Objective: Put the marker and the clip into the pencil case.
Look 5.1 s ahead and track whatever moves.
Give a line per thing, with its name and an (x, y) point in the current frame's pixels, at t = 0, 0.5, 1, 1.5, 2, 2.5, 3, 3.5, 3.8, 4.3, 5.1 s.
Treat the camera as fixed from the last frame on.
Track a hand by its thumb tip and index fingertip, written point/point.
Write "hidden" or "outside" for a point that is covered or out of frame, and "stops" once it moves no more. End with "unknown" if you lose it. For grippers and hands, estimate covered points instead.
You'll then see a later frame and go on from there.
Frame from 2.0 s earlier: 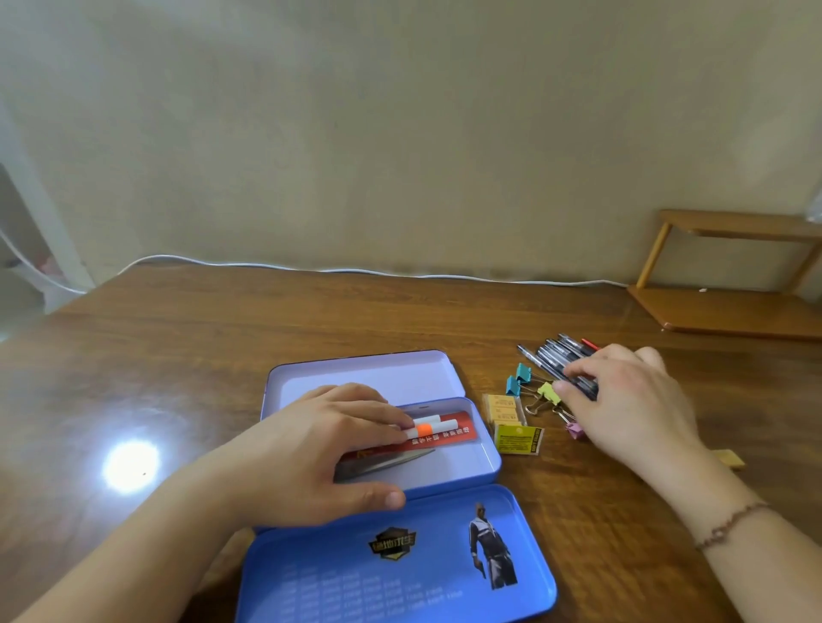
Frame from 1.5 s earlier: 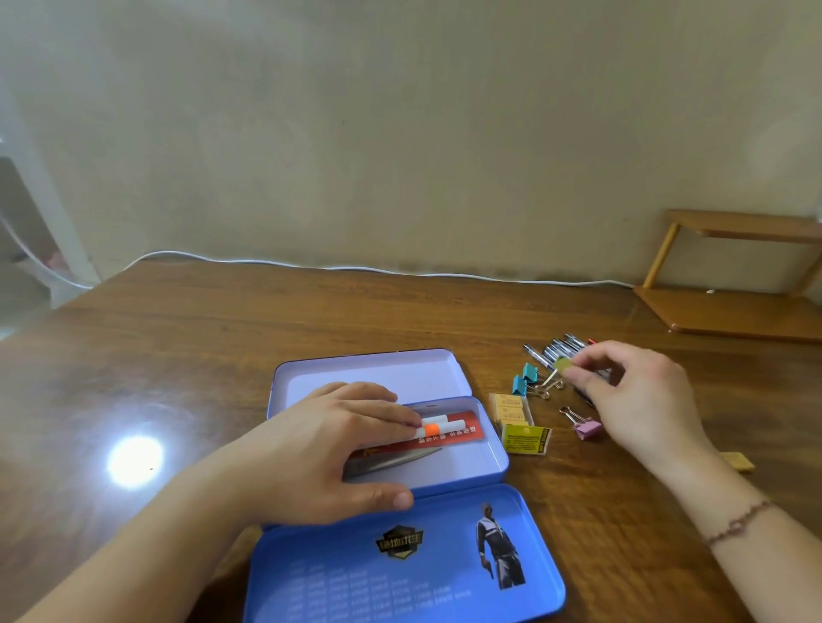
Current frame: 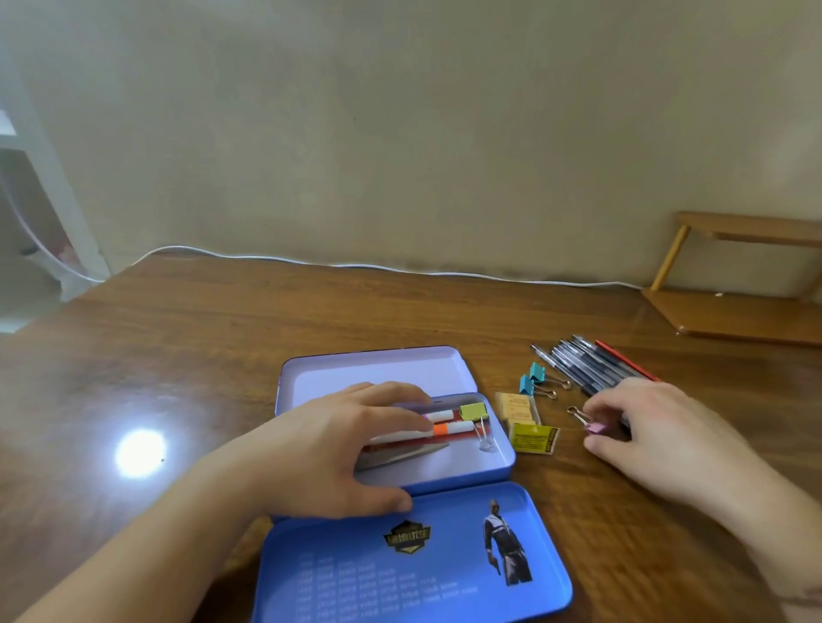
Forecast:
pink binder clip: (593, 428) (569, 378) (481, 466) (483, 462) (493, 467) stops
light blue binder clip: (527, 384) (527, 384) (527, 384) (527, 384) (527, 384) (542, 396) (578, 414) (495, 387) (486, 418) (488, 449) (488, 449)
left hand: (412, 507)/(443, 420) (415, 507)/(445, 432) (417, 504)/(442, 425) (415, 506)/(445, 424) (409, 507)/(448, 427) (422, 507)/(450, 427) (449, 453)/(453, 415) (478, 417)/(479, 401) (457, 419)/(465, 420) (496, 492)/(484, 451) (462, 464)/(450, 423)
right hand: (573, 435)/(570, 406) (581, 390)/(575, 384) (492, 455)/(488, 463) (479, 489)/(483, 474) (554, 405)/(529, 367) (544, 403)/(533, 368) (560, 410)/(557, 396) (499, 401)/(494, 363) (486, 432)/(473, 388) (490, 441)/(468, 414) (558, 398)/(529, 365)

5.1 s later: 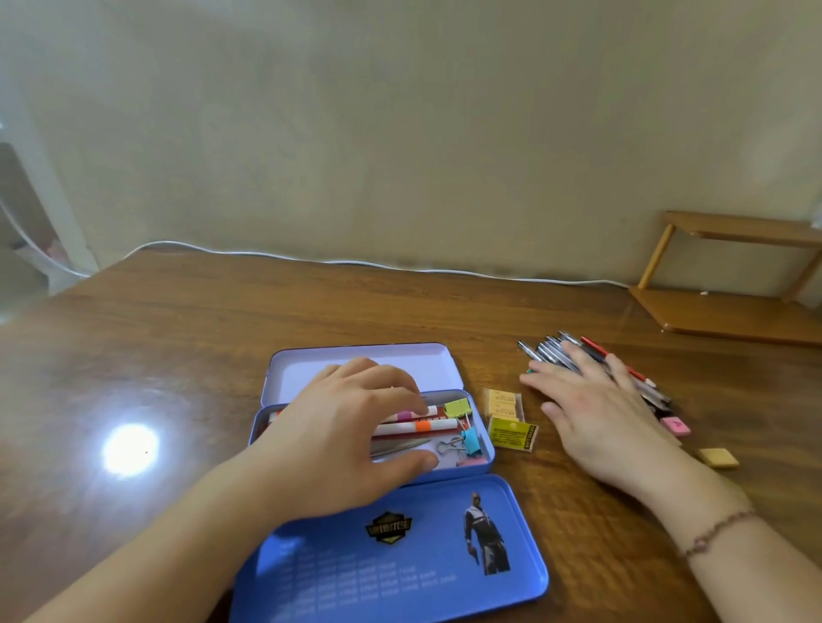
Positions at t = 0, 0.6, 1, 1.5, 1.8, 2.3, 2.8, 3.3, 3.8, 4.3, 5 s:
teal binder clip: hidden (515, 370) (446, 446) (454, 444) stops
yellow plastic-wrapped packet: (509, 420) (509, 420) (509, 420) (509, 420) (509, 420) (499, 418) (547, 377) (456, 442) (427, 411) (354, 458) (371, 456)
left hand: (442, 454)/(432, 416) (389, 410)/(413, 402) (390, 449)/(409, 467) (436, 500)/(433, 470) (431, 499)/(422, 471) (411, 395)/(388, 414) (419, 387)/(413, 383) (461, 420)/(448, 408) (349, 373)/(360, 359) (360, 403)/(370, 376) (352, 516)/(395, 410)
right hand: (541, 393)/(514, 360) (526, 390)/(507, 351) (459, 451)/(419, 443) (588, 366)/(554, 367) (553, 400)/(548, 385) (500, 449)/(494, 420) (574, 340)/(556, 361) (465, 415)/(454, 360) (451, 401)/(439, 395) (374, 428)/(358, 438) (398, 487)/(395, 471)

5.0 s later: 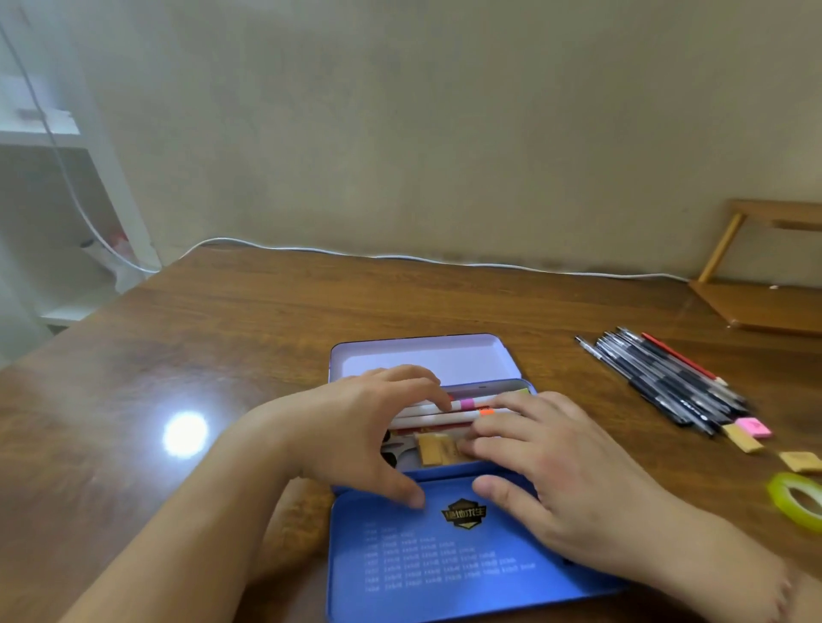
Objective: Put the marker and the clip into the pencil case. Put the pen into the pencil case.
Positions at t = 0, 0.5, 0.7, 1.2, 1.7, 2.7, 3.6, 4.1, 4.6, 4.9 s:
yellow plastic-wrapped packet: (443, 447) (508, 414) stops
blue pencil case tray: (469, 541) (469, 541) (469, 541) (508, 498) (619, 525) (666, 531) stops
black gel pen: hidden hidden hidden hidden (664, 341) (574, 463) (576, 474) stops
black gel pen: hidden hidden hidden hidden (642, 380) (630, 371) (608, 363) (555, 415) (589, 479) (567, 487)
left hand: (428, 505)/(464, 403) (446, 475)/(471, 375) (451, 477)/(467, 377) (481, 490)/(504, 447) (567, 522)/(584, 500) (524, 481)/(538, 481) (516, 359)/(486, 399) (595, 435)/(577, 440) (525, 418)/(528, 410) (534, 504)/(534, 483)
right hand: (474, 479)/(465, 463) (721, 351)/(720, 336) (762, 392)/(765, 389) (688, 422)/(701, 412) (723, 356)/(720, 364) (657, 390)/(676, 389) (722, 364)/(673, 353) (577, 452)/(571, 380) (610, 484)/(605, 456) (590, 496)/(599, 462)

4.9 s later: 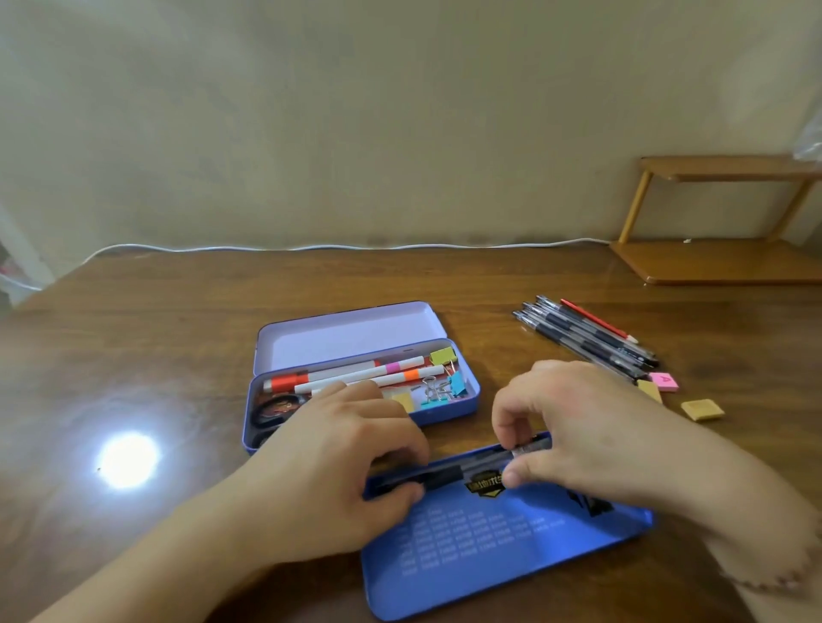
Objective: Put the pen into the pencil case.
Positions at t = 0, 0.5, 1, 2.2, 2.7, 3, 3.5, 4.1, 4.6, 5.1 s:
black gel pen: (462, 471) (468, 474) (465, 473) (393, 479) (459, 472) (458, 473) (463, 469) (463, 469) (455, 461) (455, 461)
black gel pen: (572, 344) (562, 336) (557, 342) (428, 510) (493, 492) (478, 505) (474, 483) (464, 481) stops
black gel pen: hidden hidden hidden (578, 343) (578, 343) (578, 343) (578, 343) (570, 329) (588, 371) (453, 489)
left hand: (426, 495)/(427, 472) (428, 505)/(416, 482) (434, 507)/(409, 484) (405, 503)/(398, 479) (407, 482)/(411, 476) (408, 492)/(428, 497) (428, 510)/(420, 493) (416, 502)/(439, 496) (427, 497)/(435, 495) (362, 393)/(382, 392)
right hand: (485, 477)/(495, 439) (582, 350)/(587, 340) (572, 354)/(585, 359) (417, 523)/(403, 487) (533, 489)/(536, 466) (504, 513)/(520, 489) (538, 481)/(551, 449) (590, 328)/(593, 331) (531, 353)/(506, 312) (445, 481)/(428, 470)

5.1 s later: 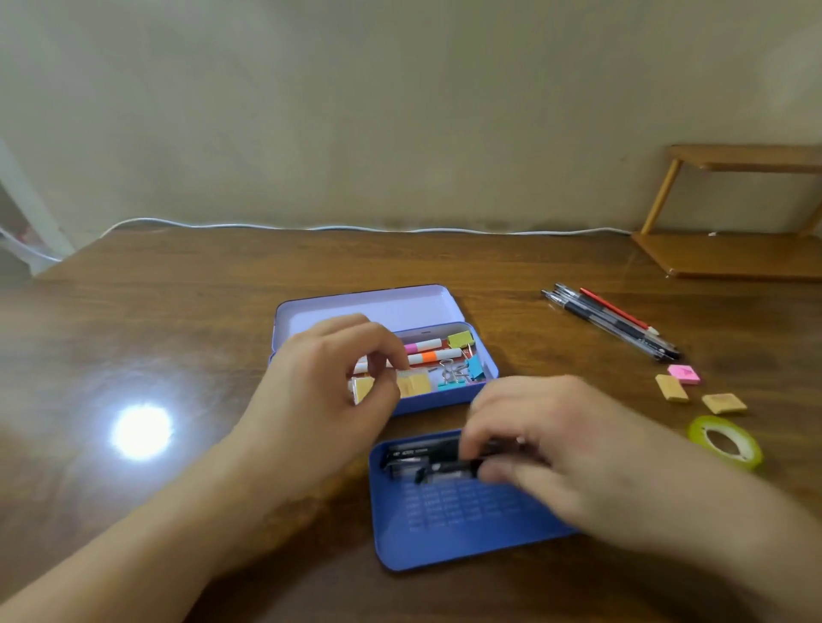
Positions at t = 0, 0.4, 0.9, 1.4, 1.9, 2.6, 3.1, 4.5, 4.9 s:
black gel pen: (478, 466) (445, 468) (489, 473) (487, 468) (486, 467) (473, 467) stops
black gel pen: (605, 326) (605, 326) (605, 326) (605, 326) (605, 326) (599, 319) (683, 267) (471, 480) (469, 480)
left hand: (384, 371)/(404, 371) (427, 456)/(439, 440) (444, 493)/(426, 471) (448, 488)/(440, 461) (449, 484)/(434, 466) (455, 494)/(448, 447) (465, 430)/(462, 371) (379, 446)/(427, 430) (383, 468)/(423, 461)
right hand: (466, 460)/(449, 449) (440, 483)/(446, 461) (569, 491)/(590, 445) (550, 447)/(572, 437) (547, 453)/(562, 440) (621, 337)/(633, 334) (707, 207)/(697, 218) (513, 474)/(506, 450) (503, 468)/(493, 447)

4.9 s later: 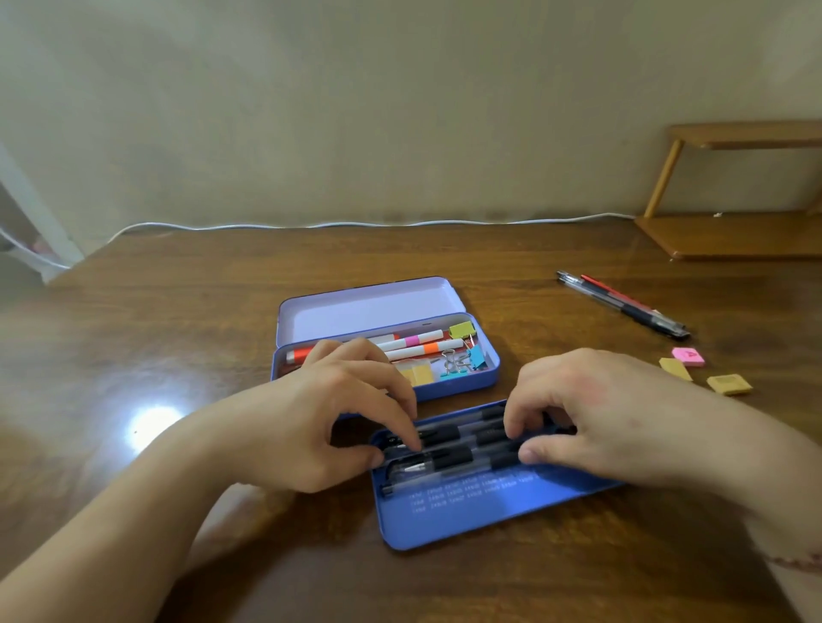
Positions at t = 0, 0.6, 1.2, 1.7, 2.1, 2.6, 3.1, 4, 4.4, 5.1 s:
black gel pen: (622, 307) (622, 307) (622, 307) (622, 307) (622, 307) (622, 307) (622, 307) (606, 310) (453, 373) (435, 372)
left hand: (387, 457)/(426, 449) (402, 472)/(421, 448) (404, 478)/(431, 449) (416, 495)/(434, 456) (421, 494)/(444, 417) (428, 490)/(449, 428) (430, 488)/(444, 428) (453, 492)/(472, 426) (373, 313)/(390, 311) (407, 348)/(374, 303)
right hand: (505, 454)/(495, 434) (508, 448)/(508, 425) (518, 448)/(516, 436) (520, 445)/(521, 440) (511, 443)/(516, 429) (534, 439)/(528, 409) (549, 434)/(538, 400) (637, 313)/(644, 308) (511, 360)/(511, 368) (456, 396)/(442, 383)

